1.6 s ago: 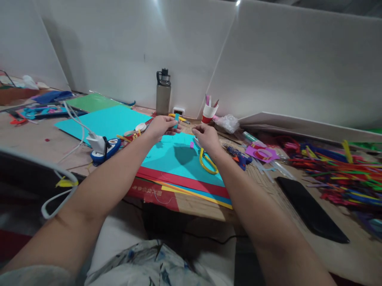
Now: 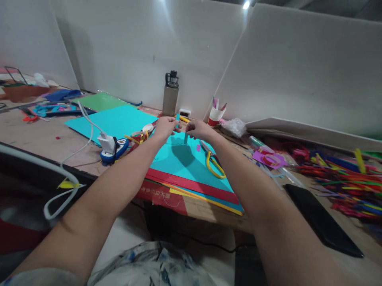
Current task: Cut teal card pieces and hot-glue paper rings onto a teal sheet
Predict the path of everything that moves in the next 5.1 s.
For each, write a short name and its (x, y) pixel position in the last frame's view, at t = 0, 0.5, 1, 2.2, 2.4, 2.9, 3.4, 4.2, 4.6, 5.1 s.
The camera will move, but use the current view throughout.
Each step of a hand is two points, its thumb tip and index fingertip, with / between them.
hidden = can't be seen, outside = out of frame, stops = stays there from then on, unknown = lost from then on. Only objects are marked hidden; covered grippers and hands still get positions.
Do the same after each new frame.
small teal card piece: (178, 118) (198, 136) (201, 134) (202, 133) (197, 127) (196, 126) (199, 129) (199, 131) (198, 131) (202, 132)
narrow teal card strip: (186, 138) (198, 137) hidden hidden hidden hidden hidden hidden hidden hidden
left hand: (181, 121)/(181, 125) (199, 138)/(198, 139) (199, 137)/(200, 141) (203, 138)/(198, 139) (199, 131)/(195, 133) (196, 130)/(194, 131) (202, 134)/(199, 137) (200, 135)/(197, 136) (198, 136)/(197, 136) (201, 139)/(199, 141)
right hand: (186, 135)/(187, 133) (203, 131)/(203, 130) (207, 129)/(204, 129) (204, 133)/(202, 126) (199, 137)/(201, 121) (198, 134)/(198, 132) (202, 131)/(202, 126) (196, 140)/(197, 122) (194, 141)/(198, 123) (201, 133)/(201, 124)

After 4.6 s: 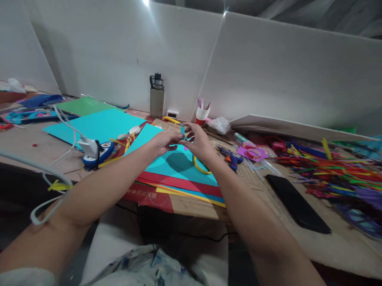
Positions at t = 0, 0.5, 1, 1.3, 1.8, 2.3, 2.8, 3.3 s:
small teal card piece: (183, 131) (186, 131) (186, 129) (186, 131) (187, 137) (186, 139) (188, 138) (184, 137)
left hand: (183, 136)/(182, 136) (186, 139)/(184, 141) (188, 135)/(184, 137) (187, 135)/(184, 137) (186, 143)/(183, 143) (186, 141)/(185, 143) (190, 138)/(187, 140) (188, 137)/(185, 139)
right hand: (179, 141)/(182, 124) (184, 133)/(185, 124) (185, 132)/(181, 124) (187, 130)/(183, 125) (194, 123)/(187, 129) (187, 134)/(183, 132) (188, 132)/(184, 132) (186, 134)/(185, 130)

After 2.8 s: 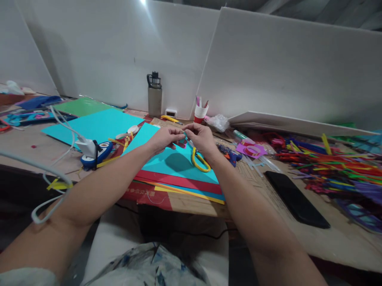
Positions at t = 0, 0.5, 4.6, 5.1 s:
small teal card piece: (186, 137) (182, 136) (179, 125) (179, 126)
left hand: (187, 136)/(185, 139) (185, 136)/(183, 137) (179, 126)/(177, 125) (180, 127)/(177, 128)

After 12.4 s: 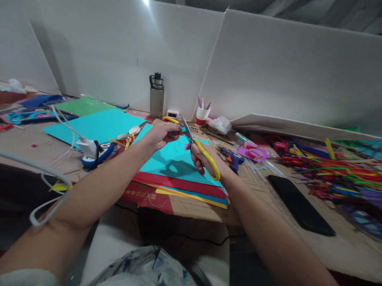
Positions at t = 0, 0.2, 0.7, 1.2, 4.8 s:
right hand: (191, 144)/(190, 151) (190, 144)/(191, 151) (190, 144)/(189, 150) (193, 139)/(195, 143) (189, 145)/(189, 149)

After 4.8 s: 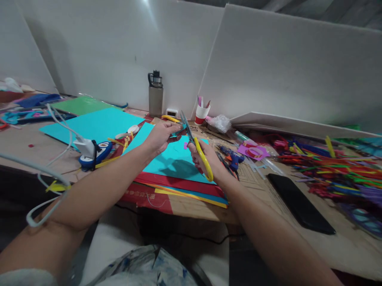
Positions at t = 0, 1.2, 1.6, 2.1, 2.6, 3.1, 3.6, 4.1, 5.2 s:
yellow-handled scissors: (195, 144) (195, 146) (207, 137) (209, 135) (208, 136) (199, 152) (198, 155) (199, 159) hidden
small teal card piece: (183, 127) (180, 130) (184, 129) (192, 142) (191, 145) (185, 135) (186, 131) (188, 133) hidden
left hand: (185, 126)/(182, 128) (182, 130)/(179, 131) (185, 128)/(184, 130) (194, 142)/(189, 144) (193, 146)/(189, 147) (186, 137)/(183, 138) (187, 134)/(183, 135) (188, 130)/(186, 133) (128, 93)/(134, 98)
right hand: (188, 145)/(189, 148) (188, 148)/(192, 154) (198, 135)/(199, 138) (194, 140)/(200, 132) (194, 140)/(198, 134) (201, 154)/(204, 149) (199, 154)/(203, 152) (188, 131)/(189, 134) (147, 130)/(145, 132)

